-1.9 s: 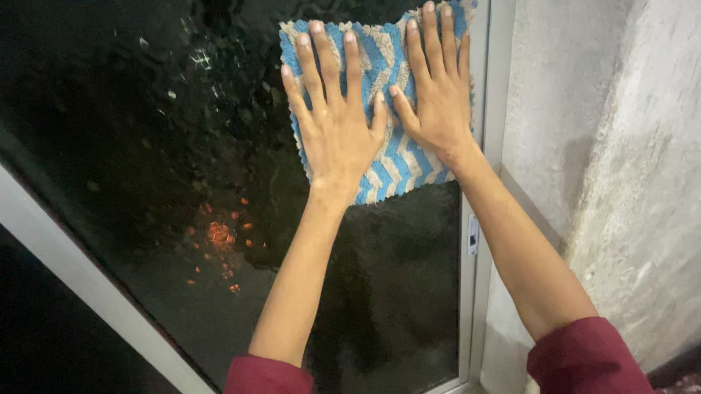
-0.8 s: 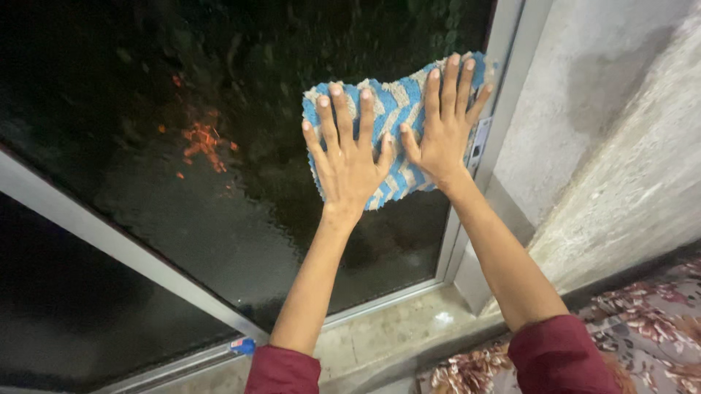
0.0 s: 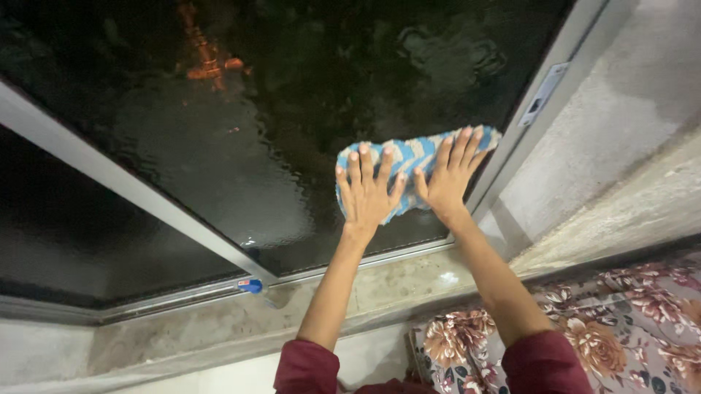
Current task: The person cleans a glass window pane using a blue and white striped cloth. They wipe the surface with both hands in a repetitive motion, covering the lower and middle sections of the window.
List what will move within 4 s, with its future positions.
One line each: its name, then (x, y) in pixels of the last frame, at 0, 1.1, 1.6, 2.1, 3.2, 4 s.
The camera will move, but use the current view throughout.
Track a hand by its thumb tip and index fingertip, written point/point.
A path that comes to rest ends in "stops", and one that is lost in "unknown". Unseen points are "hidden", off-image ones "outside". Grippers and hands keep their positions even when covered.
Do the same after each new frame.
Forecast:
blue and white striped cloth: (410, 173) (323, 216) (284, 164) (254, 58) (308, 174) (333, 234)
left hand: (401, 174)/(387, 149) (316, 217)/(274, 207) (265, 151)/(205, 131) (233, 33)/outside (295, 166)/(238, 146) (325, 231)/(288, 225)
right hand: (416, 166)/(449, 136) (327, 220)/(343, 191) (300, 154)/(315, 118) (272, 47)/outside (315, 166)/(337, 121) (341, 228)/(352, 203)

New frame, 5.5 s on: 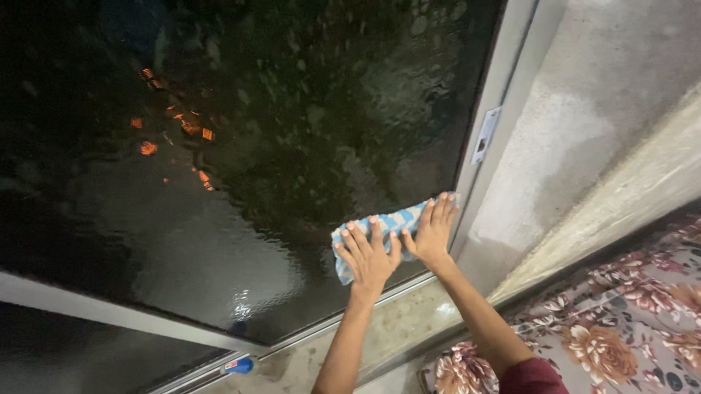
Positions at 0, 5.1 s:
blue and white striped cloth: (394, 234) (291, 62)
left hand: (393, 234)/(370, 217) (277, 27)/outside
right hand: (402, 228)/(433, 200) (325, 28)/outside

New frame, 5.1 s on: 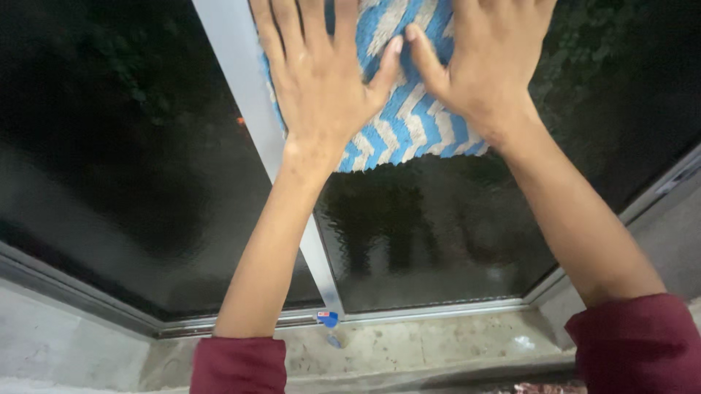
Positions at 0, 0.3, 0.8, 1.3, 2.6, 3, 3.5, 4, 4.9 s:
blue and white striped cloth: (392, 66) (391, 102) (400, 171) (399, 226) (383, 279) (385, 285) (385, 282) (398, 272) (428, 250)
left hand: (391, 35)/outside (385, 101)/(344, 34) (393, 164)/(350, 120) (395, 221)/(353, 192) (374, 277)/(350, 261) (377, 282)/(355, 269) (381, 284)/(353, 271) (393, 274)/(364, 261) (423, 242)/(390, 222)
right hand: (431, 43)/outside (413, 90)/(437, 22) (413, 161)/(445, 106) (411, 218)/(435, 185) (393, 279)/(404, 259) (390, 281)/(398, 263) (391, 289)/(403, 268) (404, 277)/(420, 256) (441, 246)/(460, 220)

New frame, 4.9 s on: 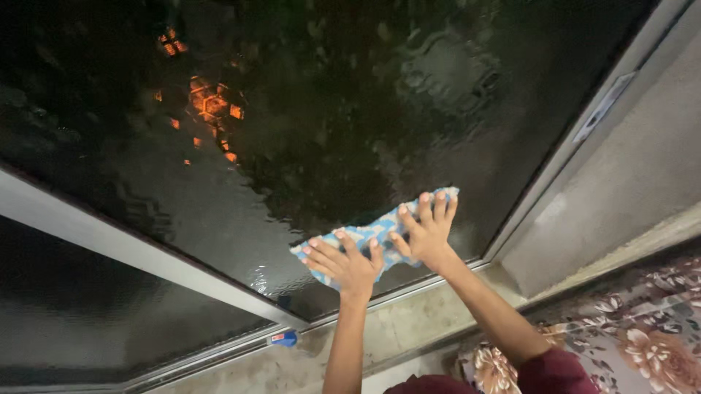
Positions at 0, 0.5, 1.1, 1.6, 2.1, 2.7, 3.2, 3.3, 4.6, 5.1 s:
blue and white striped cloth: (379, 241) (391, 218) (413, 166) (436, 111) (462, 103) (468, 120) (475, 160) (475, 167) (431, 249) (421, 258)
left hand: (373, 234)/(335, 228) (386, 210)/(350, 198) (404, 157)/(360, 126) (440, 97)/(395, 45) (468, 102)/(475, 47) (465, 129)/(463, 88) (468, 165)/(466, 133) (466, 171)/(464, 141) (414, 265)/(423, 243) (413, 289)/(407, 260)
right hand: (390, 232)/(400, 203) (403, 201)/(415, 167) (426, 146)/(449, 93) (465, 82)/(513, 1) (497, 73)/outside (494, 95)/(545, 25) (490, 140)/(530, 93) (487, 148)/(526, 105) (435, 245)/(453, 225) (423, 259)/(440, 237)

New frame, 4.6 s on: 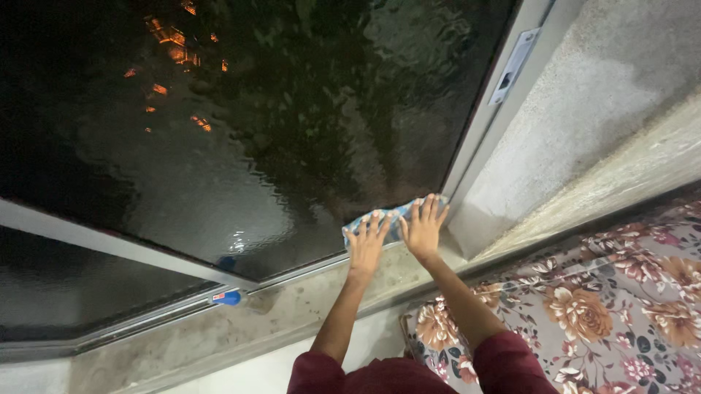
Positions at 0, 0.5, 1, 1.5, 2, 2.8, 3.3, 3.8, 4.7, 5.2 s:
blue and white striped cloth: (395, 222) (384, 231) (357, 236) (354, 237) (341, 238) (340, 230) (341, 216) (327, 195) (321, 164) (308, 133)
left hand: (377, 237)/(388, 216) (375, 262)/(371, 233) (364, 249)/(340, 237) (354, 245)/(332, 235) (347, 238)/(326, 227) (336, 232)/(316, 221) (334, 227)/(319, 214) (314, 203)/(297, 182) (302, 165)/(282, 136) (287, 129)/(269, 93)
right hand: (400, 218)/(418, 198) (387, 232)/(405, 210) (369, 228)/(393, 206) (369, 229)/(396, 223) (370, 224)/(390, 225) (394, 208)/(391, 203) (354, 212)/(385, 190) (339, 184)/(381, 155) (336, 142)/(383, 104) (321, 107)/(363, 62)

